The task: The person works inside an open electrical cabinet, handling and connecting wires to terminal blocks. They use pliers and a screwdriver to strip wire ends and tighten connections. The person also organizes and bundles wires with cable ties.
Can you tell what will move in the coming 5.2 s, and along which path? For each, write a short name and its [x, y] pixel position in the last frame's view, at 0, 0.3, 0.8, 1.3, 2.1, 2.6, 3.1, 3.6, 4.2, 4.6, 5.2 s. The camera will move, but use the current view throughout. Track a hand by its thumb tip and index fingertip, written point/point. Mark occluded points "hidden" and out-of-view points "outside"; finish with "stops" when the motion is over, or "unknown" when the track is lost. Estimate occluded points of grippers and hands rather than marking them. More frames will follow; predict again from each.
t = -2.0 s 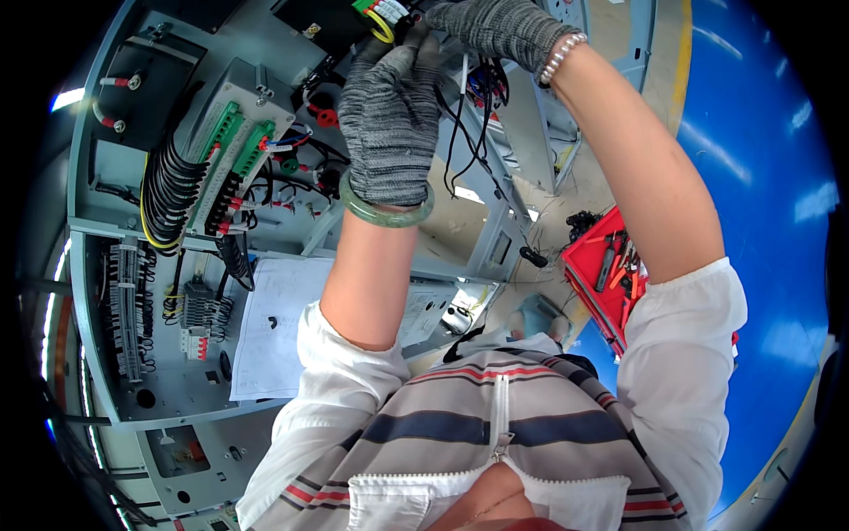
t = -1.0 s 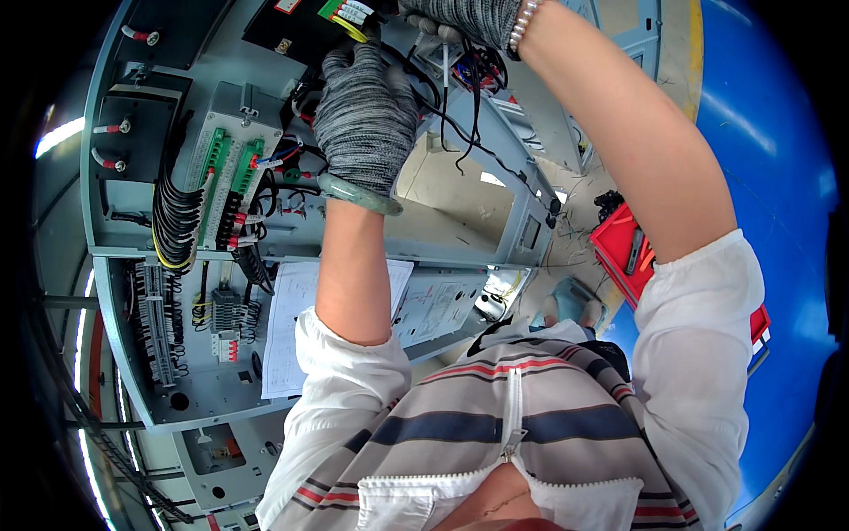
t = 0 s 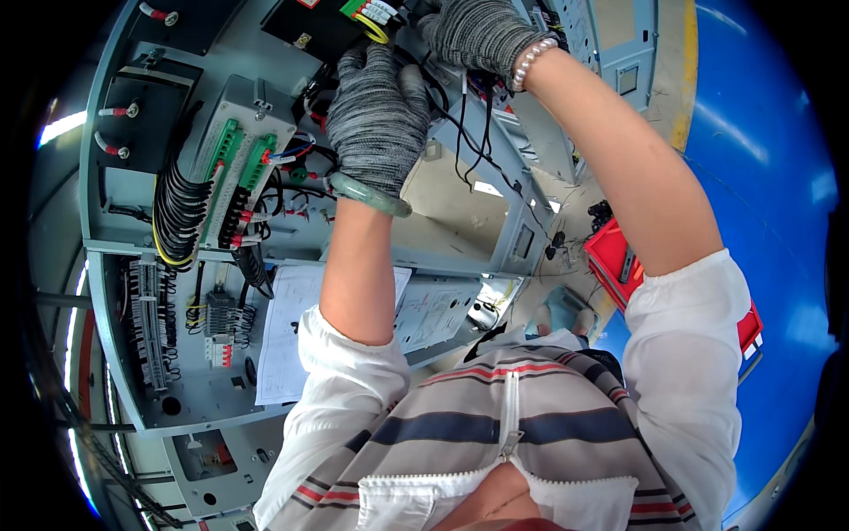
long black cable with coiled end: [464, 135] [459, 131] [444, 97] [426, 128] [346, 185] [342, 201] [369, 256] [372, 234] [364, 246] [371, 259] [373, 243]
gray cable: [463, 100] [463, 82] [438, 95] [414, 108] [346, 169] [343, 182] [335, 74] [305, 77] [305, 81] [346, 60] [330, 141]
left hand: [410, 72]/[381, 44] [416, 74]/[385, 47] [409, 62]/[393, 40] [443, 157]/[423, 125] [334, 235]/[355, 223] [332, 270]/[343, 241] [293, 199]/[300, 156] [262, 176]/[258, 132] [270, 176]/[263, 133] [299, 198]/[292, 159] [320, 198]/[326, 182]
right hand: [420, 11]/[421, 19] [424, 22]/[422, 26] [431, 107]/[425, 81] [395, 92]/[408, 88] [357, 63]/[366, 74] [365, 63]/[375, 54] [359, 41]/[382, 33] [363, 44]/[388, 39] [374, 36]/[386, 41] [384, 35]/[391, 35] [356, 67]/[374, 63]

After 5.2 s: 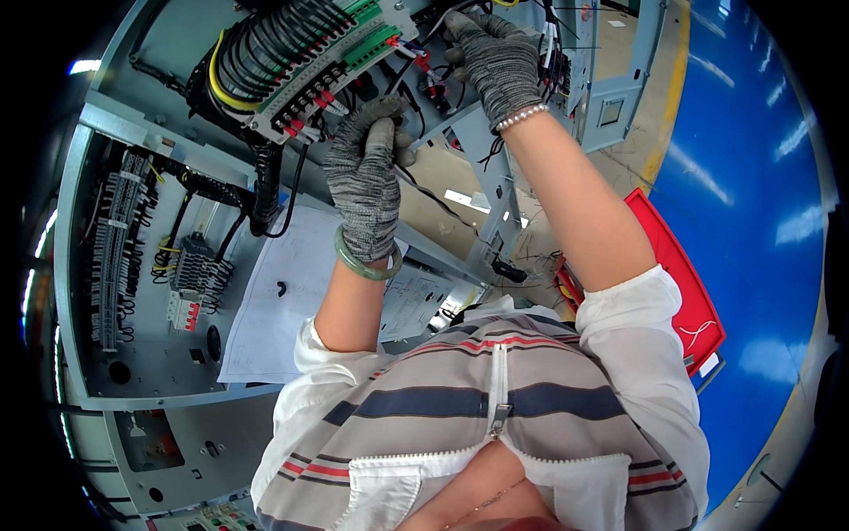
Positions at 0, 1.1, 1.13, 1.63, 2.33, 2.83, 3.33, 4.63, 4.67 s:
long black cable with coiled end: [418, 183] [396, 208] [395, 208] [419, 206] [449, 200] [510, 217] [537, 279] [437, 224] [437, 224]
gray cable: [405, 73] [377, 92] [377, 91] [408, 190] [444, 189] [513, 211] [523, 201] [689, 147] [683, 151]
left hand: [385, 120]/[396, 106] [356, 134]/[371, 127] [354, 135]/[370, 128] [358, 130]/[375, 123] [353, 119]/[368, 107] [407, 178]/[416, 161] [545, 293]/[546, 291] [436, 223]/[448, 214] [435, 224]/[449, 215]
right hand: [448, 20]/[455, 25] [437, 20]/[436, 32] [428, 26]/[429, 38] [395, 52]/[384, 48] [475, 246]/[462, 233] [510, 178]/[505, 193] [549, 83]/[524, 118] [711, 192]/[688, 208] [702, 192]/[680, 208]

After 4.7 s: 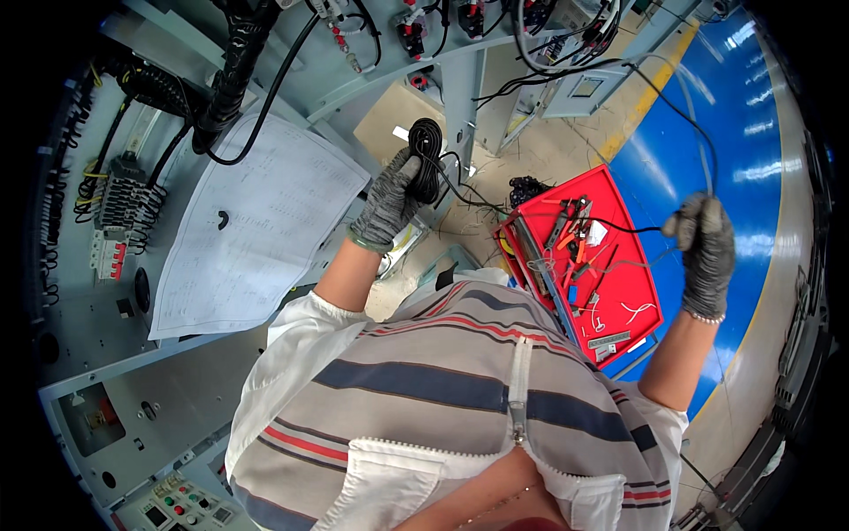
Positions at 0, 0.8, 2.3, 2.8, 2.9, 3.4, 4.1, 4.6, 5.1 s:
long black cable with coiled end: [424, 157] [448, 155] [481, 176] [483, 175] [483, 175] [492, 159] [490, 160] [502, 167] [484, 183]
gray cable: [704, 157] [611, 140] [568, 127] [584, 121] [581, 121] [597, 119] [583, 121] [596, 131] [600, 128]
left hand: [413, 157]/[427, 150] [457, 182]/[464, 147] [499, 221]/[490, 173] [488, 216]/[485, 176] [489, 216]/[486, 176] [492, 178]/[485, 151] [492, 188]/[485, 154] [487, 186]/[490, 151] [464, 187]/[477, 164]
right hand: [714, 199]/[685, 203] [611, 181]/[587, 181] [504, 197]/[507, 184] [511, 179]/[518, 166] [508, 183]/[517, 168] [519, 184]/[522, 175] [501, 179]/[507, 166] [522, 168]/[523, 160] [538, 162]/[537, 171]

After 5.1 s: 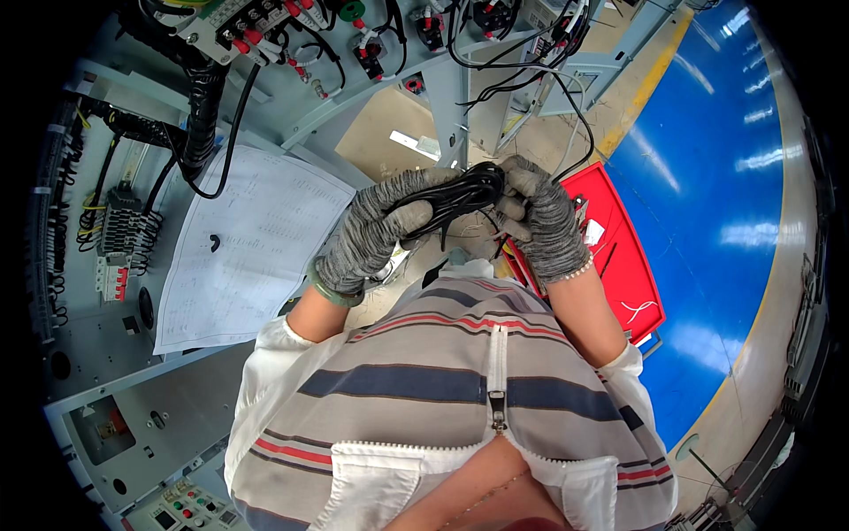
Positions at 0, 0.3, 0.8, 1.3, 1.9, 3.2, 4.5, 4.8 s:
long black cable with coiled end: [454, 199] [444, 200] [418, 171] [364, 170] [400, 200] [429, 179] [481, 199] [478, 210]
gray cable: [574, 133] [570, 134] [569, 136] [576, 139] [628, 126] [628, 120] [572, 119] [554, 123]
left hand: [429, 207]/[446, 181] [400, 204]/[432, 179] [387, 179]/[404, 152] [340, 176]/[352, 157] [393, 206]/[388, 195] [375, 192]/[382, 186] [469, 205]/[474, 191] [460, 195]/[462, 170]
right hand: [510, 173]/[510, 182] [514, 175]/[502, 184] [527, 175]/[520, 179] [536, 170]/[536, 184] [627, 164]/[617, 192] [646, 176]/[632, 169] [499, 202]/[500, 158] [477, 199]/[471, 185]

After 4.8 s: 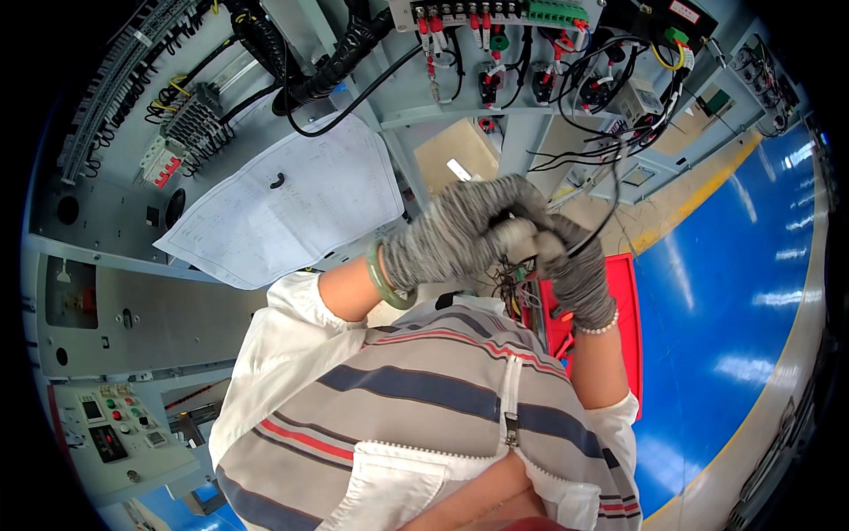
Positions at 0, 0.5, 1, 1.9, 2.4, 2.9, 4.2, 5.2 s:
long black cable with coiled end: [531, 246] [538, 210] [549, 212] [580, 171] [561, 173] [550, 182] [515, 173] [514, 156]
gray cable: [614, 199] [671, 194] [637, 194] [664, 112] [646, 114] [629, 132] [627, 91] [619, 51]
left hand: [526, 225]/[534, 207] [437, 208]/[446, 199] [533, 213]/[542, 196] [364, 69]/[366, 41] [378, 60]/[381, 41] [557, 125]/[576, 79] [523, 143]/[545, 98] [414, 37]/[431, 31]
right hand: [532, 238]/[528, 226] [633, 220]/[616, 220] [551, 227]/[541, 213] [630, 70]/[604, 70] [596, 71]/[564, 62] [590, 93]/[559, 84] [513, 73]/[512, 45] [496, 65]/[482, 42]

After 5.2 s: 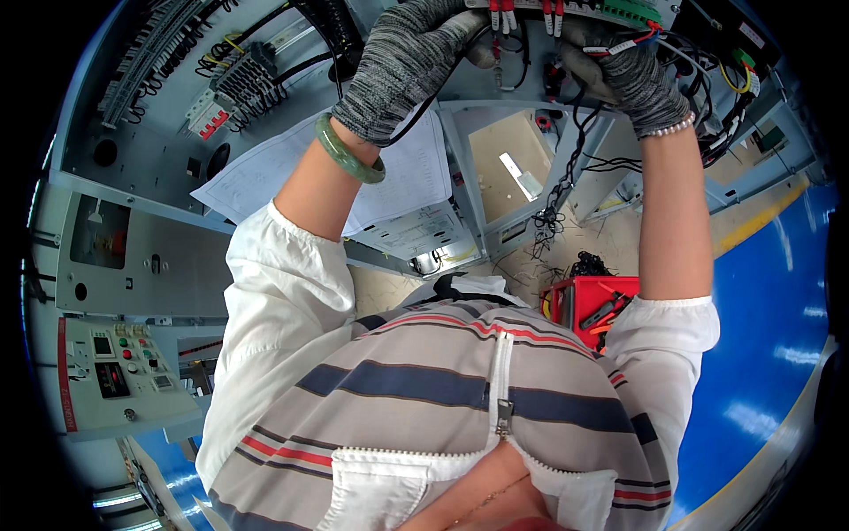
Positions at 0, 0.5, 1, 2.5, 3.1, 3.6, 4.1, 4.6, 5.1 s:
long black cable with coiled end: [573, 153] [576, 156] [558, 158] [602, 154] [577, 176] [600, 181] [550, 119] [561, 128] [639, 152]
gray cable: [687, 62] [687, 62] [683, 57] [710, 81] [681, 95] [662, 86] [662, 86] [662, 86] hidden
left hand: [483, 15]/[500, 12] [483, 23]/[496, 24] [487, 21]/[484, 14] [459, 30]/[471, 15] [277, 27]/[279, 8] [176, 237]/[177, 236] [301, 295]/[298, 295] [435, 81]/[440, 53] [504, 46]/[489, 37]
right hand: [564, 58]/[551, 32] [566, 60]/[539, 29] [570, 62]/[546, 29] [609, 50]/[612, 81] [584, 91]/[580, 79] [613, 119]/[615, 107] [609, 146]/[609, 116] [586, 144]/[573, 148] [673, 109]/[659, 106]

